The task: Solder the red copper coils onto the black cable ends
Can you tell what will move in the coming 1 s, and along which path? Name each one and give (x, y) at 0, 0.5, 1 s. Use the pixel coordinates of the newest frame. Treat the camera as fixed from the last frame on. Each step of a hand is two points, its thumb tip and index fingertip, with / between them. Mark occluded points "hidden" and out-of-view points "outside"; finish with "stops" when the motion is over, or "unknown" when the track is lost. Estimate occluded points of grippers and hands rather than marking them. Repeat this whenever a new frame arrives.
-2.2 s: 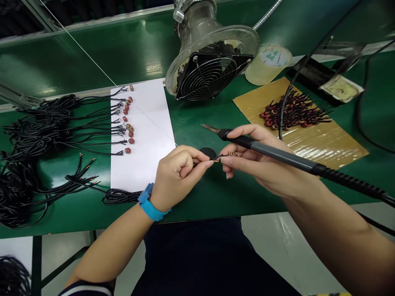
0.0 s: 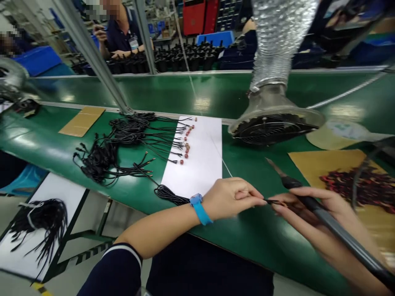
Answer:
black soldering iron: (327, 220) (277, 208) (238, 198)
single coiled black cable: (172, 196) (181, 205) (96, 144)
thin silver solder wire: (199, 103) (144, 119) (115, 93)
left hand: (267, 204)/(233, 200) (173, 205)/(168, 204) (88, 145)/(84, 152)

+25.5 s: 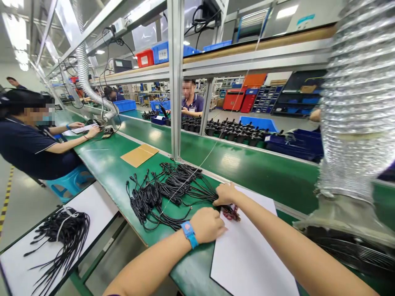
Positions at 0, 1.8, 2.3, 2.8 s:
bunch of black cables with red coils: (185, 181) (208, 130) (201, 143) (203, 146)
left hand: (226, 231)/(218, 226) (232, 247)/(225, 238) unknown
right hand: (212, 198)/(216, 193) (220, 111)/(222, 114) (223, 151)/(226, 151) (239, 151)/(247, 140)

